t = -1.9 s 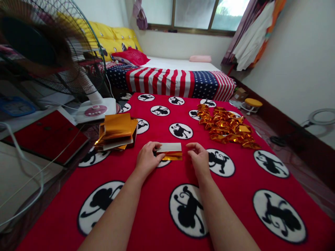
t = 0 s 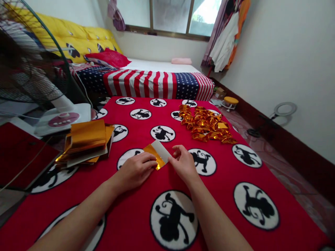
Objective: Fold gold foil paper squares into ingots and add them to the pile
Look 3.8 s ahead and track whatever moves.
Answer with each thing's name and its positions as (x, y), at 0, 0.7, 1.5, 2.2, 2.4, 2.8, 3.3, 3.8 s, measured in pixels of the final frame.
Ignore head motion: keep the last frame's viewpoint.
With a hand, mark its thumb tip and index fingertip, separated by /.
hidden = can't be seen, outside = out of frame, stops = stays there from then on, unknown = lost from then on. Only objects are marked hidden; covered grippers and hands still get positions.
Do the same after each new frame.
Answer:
left hand: (153, 167)/(160, 166) (155, 164)/(163, 161) (155, 168)/(159, 166) (152, 171)/(154, 171) (152, 171)/(154, 171) (151, 170)/(153, 169) stops
right hand: (172, 158)/(171, 150) (168, 168)/(161, 160) (164, 170)/(162, 167) (163, 172)/(159, 170) (163, 171)/(159, 171) (163, 171)/(159, 171) stops

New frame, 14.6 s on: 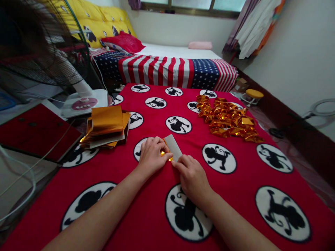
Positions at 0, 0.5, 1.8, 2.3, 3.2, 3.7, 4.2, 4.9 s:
left hand: (171, 155)/(166, 155) (169, 152)/(166, 153) (168, 151)/(166, 152) (155, 142)/(157, 143) (163, 149)/(163, 148) (167, 153)/(166, 153) (171, 160)/(171, 159) (170, 160)/(171, 160)
right hand: (180, 168)/(171, 164) (180, 168)/(171, 165) (180, 168)/(171, 164) (182, 169)/(171, 163) (186, 164)/(175, 155) (184, 161)/(174, 159) (183, 160)/(174, 159) (175, 162)/(174, 162)

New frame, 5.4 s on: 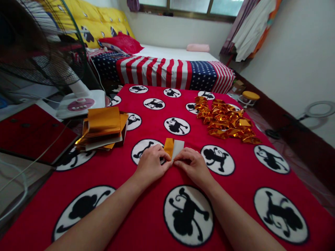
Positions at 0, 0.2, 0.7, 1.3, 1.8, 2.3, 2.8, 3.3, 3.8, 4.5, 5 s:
right hand: (175, 161)/(174, 163) (175, 160)/(174, 162) (175, 159)/(174, 158) (175, 158)/(175, 156) (175, 158)/(176, 156) (176, 157)/(176, 156) (175, 155)/(177, 156) (174, 155)/(177, 157) (175, 161)/(176, 156) (183, 156)/(180, 153) (170, 135)/(177, 135)

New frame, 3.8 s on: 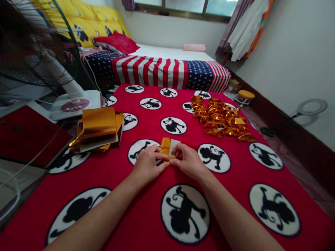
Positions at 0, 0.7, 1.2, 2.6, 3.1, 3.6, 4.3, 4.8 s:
left hand: (168, 162)/(169, 160) (168, 163)/(169, 160) (168, 163)/(170, 161) (165, 160)/(170, 161) (165, 160)/(170, 160) (166, 160)/(170, 161) (168, 160)/(169, 161) (168, 162)/(164, 155)
right hand: (171, 161)/(173, 155) (180, 155)/(177, 152) (167, 135)/(173, 135) (174, 169)/(168, 164) (178, 167)/(172, 162) (180, 163)/(173, 159) (171, 131)/(177, 129) (168, 142)/(170, 143)

